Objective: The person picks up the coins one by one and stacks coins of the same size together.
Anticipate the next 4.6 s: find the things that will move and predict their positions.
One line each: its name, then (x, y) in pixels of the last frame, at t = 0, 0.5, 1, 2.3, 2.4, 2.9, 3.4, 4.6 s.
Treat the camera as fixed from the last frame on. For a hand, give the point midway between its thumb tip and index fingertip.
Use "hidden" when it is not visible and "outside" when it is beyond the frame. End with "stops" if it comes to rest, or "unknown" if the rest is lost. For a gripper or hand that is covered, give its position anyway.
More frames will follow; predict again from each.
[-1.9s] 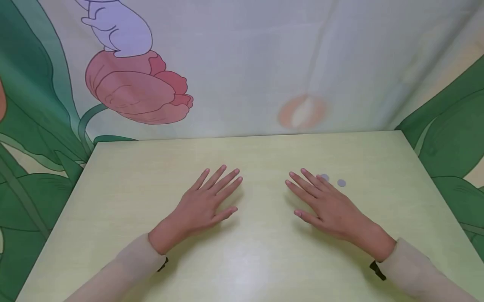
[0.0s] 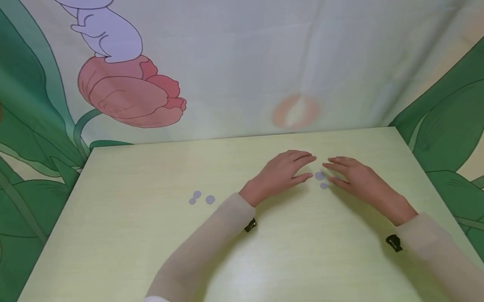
large silver coin: (319, 175) (319, 175) (319, 176) (300, 181) (297, 183) (276, 195) (265, 204) (264, 204)
left hand: (299, 165) (302, 170) (303, 171) (288, 179) (285, 180) (266, 190) (256, 199) (210, 196)
right hand: (314, 171) (312, 171) (311, 172) (292, 178) (289, 180) (271, 190) (261, 199) (258, 199)

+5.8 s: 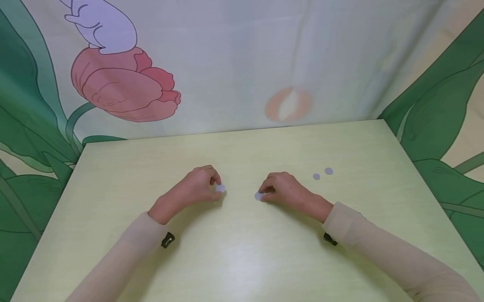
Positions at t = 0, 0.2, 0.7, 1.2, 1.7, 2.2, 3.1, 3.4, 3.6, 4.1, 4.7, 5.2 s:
large silver coin: (221, 189) (229, 188) (239, 186) (249, 188) (257, 191) (256, 193) stops
left hand: (216, 186) (223, 185) (232, 183) (242, 185) (249, 187) (249, 189) stops
right hand: (253, 191) (253, 191) (253, 191) (255, 191) (255, 191) (256, 190) (256, 191) (254, 191) (256, 191) (270, 181) (317, 162) (317, 166)

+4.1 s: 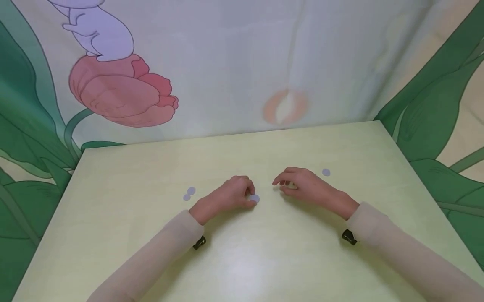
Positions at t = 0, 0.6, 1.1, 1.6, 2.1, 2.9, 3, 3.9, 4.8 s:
medium silver coin: (326, 172) (326, 172) (326, 172) (326, 172) (326, 172) (326, 171) (326, 170) (320, 169) (305, 175)
right hand: (268, 183) (314, 164) (314, 167) (313, 169) (312, 172) (312, 171) (311, 170) (308, 170) (293, 175)

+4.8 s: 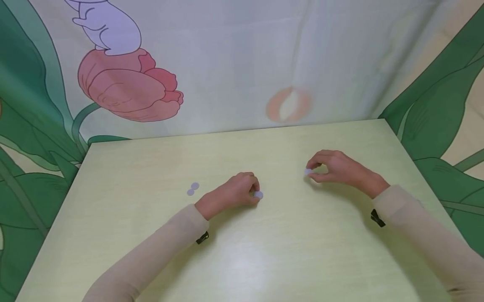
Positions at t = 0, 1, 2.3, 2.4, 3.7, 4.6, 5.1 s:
medium silver coin: (309, 172) (287, 177) (275, 193) stops
left hand: (250, 191) (250, 191) (247, 191) (248, 192) (225, 182) (195, 183) (195, 183)
right hand: (297, 172) (278, 176) (267, 189) stops

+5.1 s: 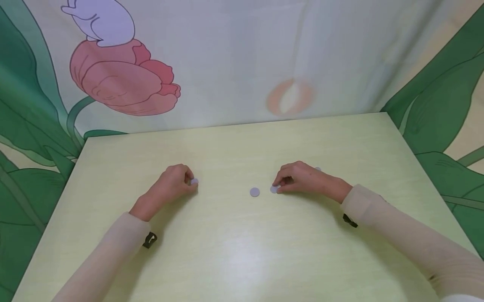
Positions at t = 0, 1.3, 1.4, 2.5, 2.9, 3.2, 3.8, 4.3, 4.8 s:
medium silver coin: (194, 182) (200, 180) (202, 180) (211, 180) (214, 179) (216, 179) (224, 177) (235, 177) (247, 179)
left hand: (194, 179) (199, 178) (199, 178) (209, 178) (212, 177) (213, 177) (220, 176) (229, 176) (240, 177)

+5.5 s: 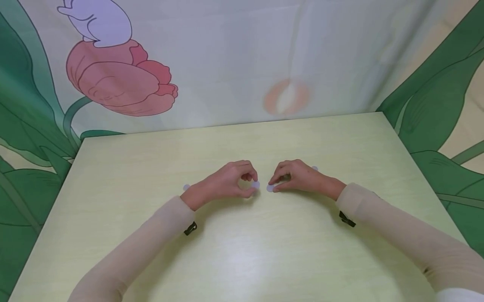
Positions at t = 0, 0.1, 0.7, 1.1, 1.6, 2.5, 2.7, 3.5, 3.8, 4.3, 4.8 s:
medium silver coin: (256, 185) (256, 185) (263, 184) (266, 185) (269, 186) stops
left hand: (248, 182) (249, 182) (255, 181) (258, 182) stops
right hand: (264, 184) (264, 184) (265, 184) (265, 185) (266, 185) (282, 174) (290, 169) (302, 169) (302, 168) (302, 168) (304, 165)

